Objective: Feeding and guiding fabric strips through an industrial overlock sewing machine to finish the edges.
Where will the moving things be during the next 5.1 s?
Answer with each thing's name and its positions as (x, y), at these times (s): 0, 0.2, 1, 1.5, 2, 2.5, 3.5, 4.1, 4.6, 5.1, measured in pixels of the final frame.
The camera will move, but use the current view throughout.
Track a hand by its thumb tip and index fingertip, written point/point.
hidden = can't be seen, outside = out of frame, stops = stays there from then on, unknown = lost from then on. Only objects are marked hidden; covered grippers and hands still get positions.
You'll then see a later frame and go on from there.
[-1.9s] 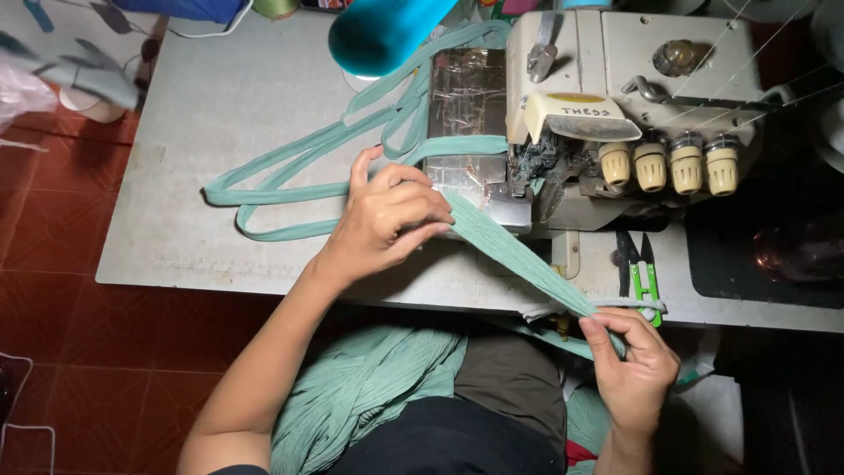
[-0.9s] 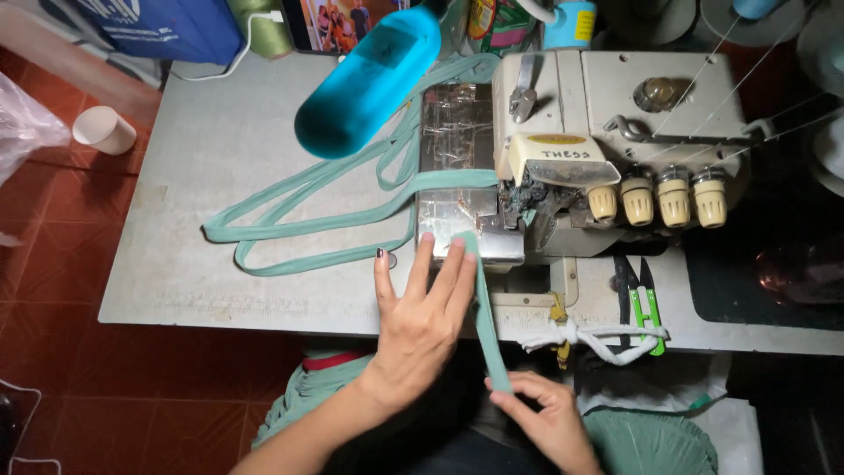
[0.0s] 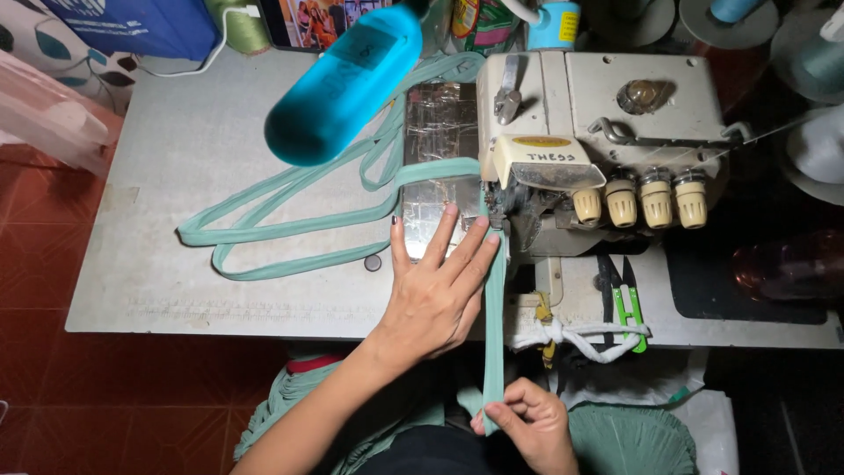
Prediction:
mint green fabric strip: (494, 330) (498, 320) (497, 275) (496, 335) (493, 333) (503, 345) (502, 307) (499, 268) (502, 291) (495, 327)
left hand: (476, 285)/(496, 238) (470, 296)/(505, 247) (471, 326)/(503, 277) (465, 442)/(471, 412) (472, 453)/(478, 426) (467, 450)/(480, 416) (472, 289)/(500, 267) (474, 289)/(497, 263) (473, 309)/(495, 266) (464, 443)/(470, 406)
right hand: (487, 405)/(499, 416) (492, 378)/(496, 393) (494, 317)/(492, 311) (475, 439)/(483, 439) (475, 460)/(483, 473) outside (496, 367)/(484, 368) (493, 287)/(484, 285) (495, 349)/(509, 325) (476, 449)/(484, 453)

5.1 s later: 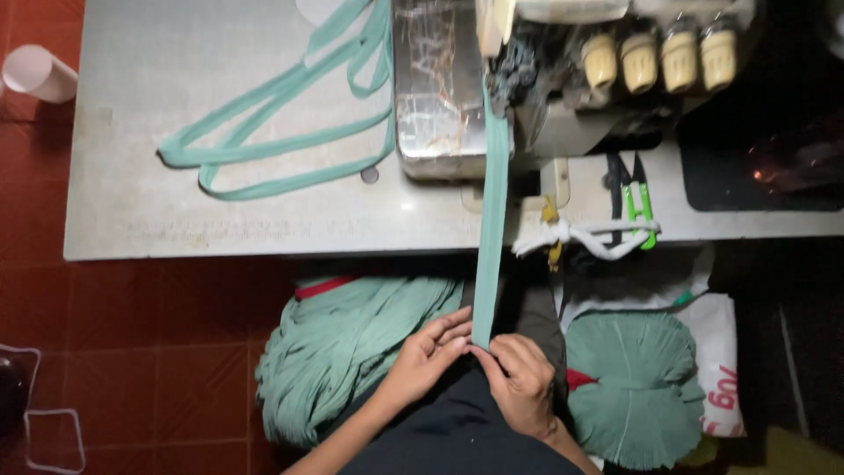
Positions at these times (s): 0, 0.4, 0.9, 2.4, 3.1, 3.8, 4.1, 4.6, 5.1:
mint green fabric strip: (491, 231) (496, 245) (496, 247) (483, 161) (472, 117) (462, 61) outside outside outside
left hand: (463, 342)/(468, 310) (479, 363)/(492, 346) (479, 379)/(472, 309) (454, 163)/(486, 142) (462, 164)/(479, 142) (490, 158)/(504, 106) (426, 197)/(433, 188) (451, 41)/outside (443, 65)/(451, 41)
right hand: (473, 345)/(481, 348) (471, 371)/(490, 385) (482, 377)/(473, 362) (484, 252)/(475, 259) (493, 160)/(488, 185) (528, 114)/(516, 167) (518, 189)/(520, 243) (520, 115)/(530, 100) (522, 150)/(520, 150)

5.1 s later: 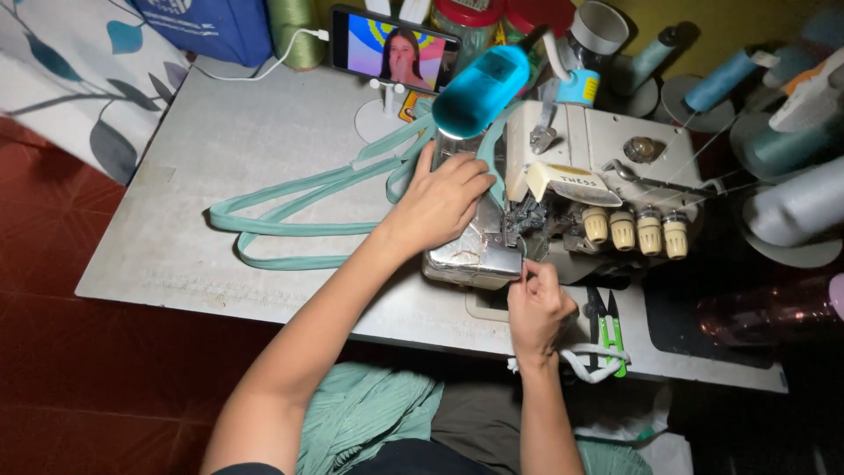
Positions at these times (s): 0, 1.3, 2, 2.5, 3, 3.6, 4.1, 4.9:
mint green fabric strip: (489, 156) (359, 227) stops
mint green fabric strip: hidden hidden hidden (359, 420) (343, 453) (360, 368) (502, 333) (478, 270)
left hand: (479, 199)/(487, 184) (201, 204)/(175, 178) (291, 374)/(287, 371) (350, 406)/(324, 412) (342, 439)/(348, 437) (194, 394)/(186, 393) (502, 315)/(506, 301) (470, 296)/(467, 249)
right hand: (526, 271)/(525, 271) (451, 364)/(458, 377) (412, 395)/(420, 404) (398, 398)/(404, 402) (357, 438)/(371, 439) (529, 360)/(530, 370) (487, 347)/(486, 325) unknown

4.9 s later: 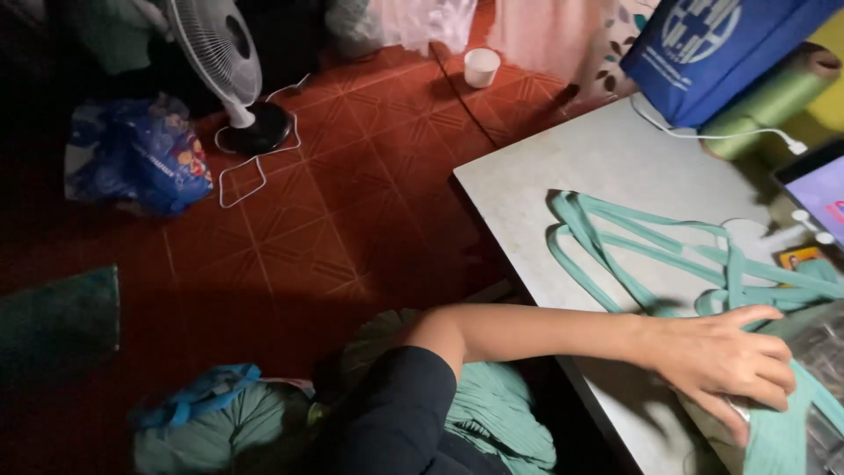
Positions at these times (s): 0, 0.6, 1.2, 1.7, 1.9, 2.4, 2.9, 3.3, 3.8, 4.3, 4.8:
mint green fabric strip: (778, 433) (768, 415) (768, 427) (767, 449) (766, 457) outside outside outside outside outside outside
left hand: (744, 443)/(779, 404) (747, 394)/(763, 403) (754, 395)/(772, 400) (759, 393)/(776, 388) (761, 386)/(769, 384) (757, 372)/(767, 370) (810, 387)/(810, 389) (814, 377)/(809, 377) (777, 439)/outside (817, 465)/outside (773, 454)/outside

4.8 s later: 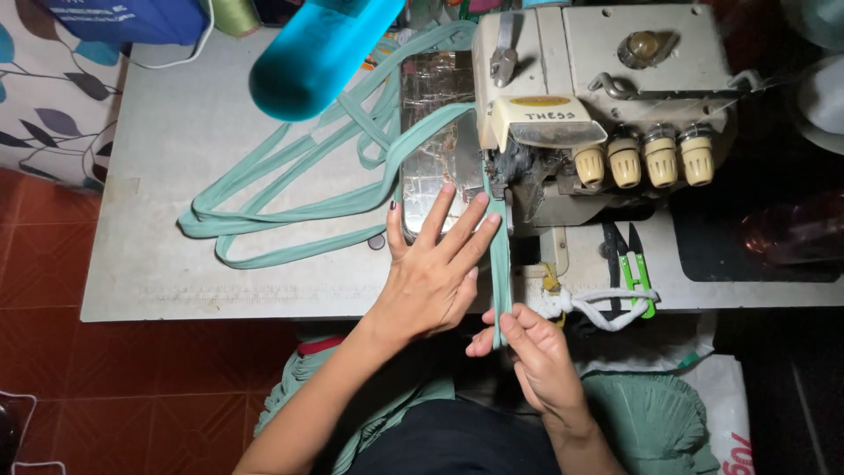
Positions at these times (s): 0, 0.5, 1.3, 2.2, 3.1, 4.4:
mint green fabric strip: (501, 277) (496, 251) (494, 314) (519, 337) (507, 282) (502, 284)
left hand: (470, 270)/(496, 216) (473, 295)/(497, 248) (480, 430)/(494, 417) (431, 289)/(465, 262) (457, 251)/(502, 230) (459, 331)/(486, 303)
right hand: (505, 317)/(485, 319) (482, 303)/(476, 278) (472, 442)/(485, 459) outside (499, 345)/(485, 349) (499, 362)/(505, 350)

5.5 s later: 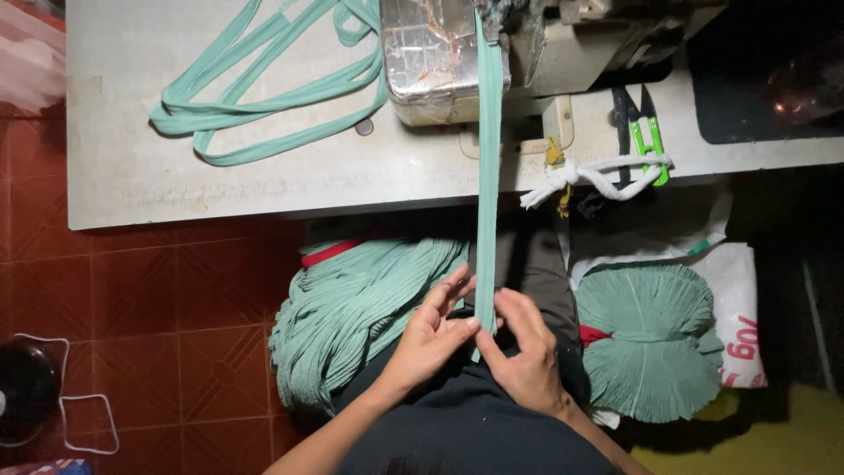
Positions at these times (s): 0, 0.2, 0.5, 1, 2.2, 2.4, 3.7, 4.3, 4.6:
mint green fabric strip: (488, 198) (488, 192) (497, 204) (491, 170) (476, 112) (477, 112) (484, 121) (476, 84) (476, 58)
left hand: (475, 321)/(467, 269) (469, 311)/(470, 261) (418, 136)/(463, 97) (432, 93)/(475, 65) (461, 181)/(461, 181) (460, 178)/(457, 182) (462, 152)/(465, 113) (452, 94)/(468, 73) (458, 87)/(470, 73)
right hand: (480, 327)/(487, 306) (484, 332)/(479, 336) (501, 383)/(489, 373) (492, 300)/(479, 307) (480, 180)/(469, 151) (481, 189)/(473, 157) (486, 204)/(479, 205) (481, 138)/(468, 140) (485, 94)/(477, 120)

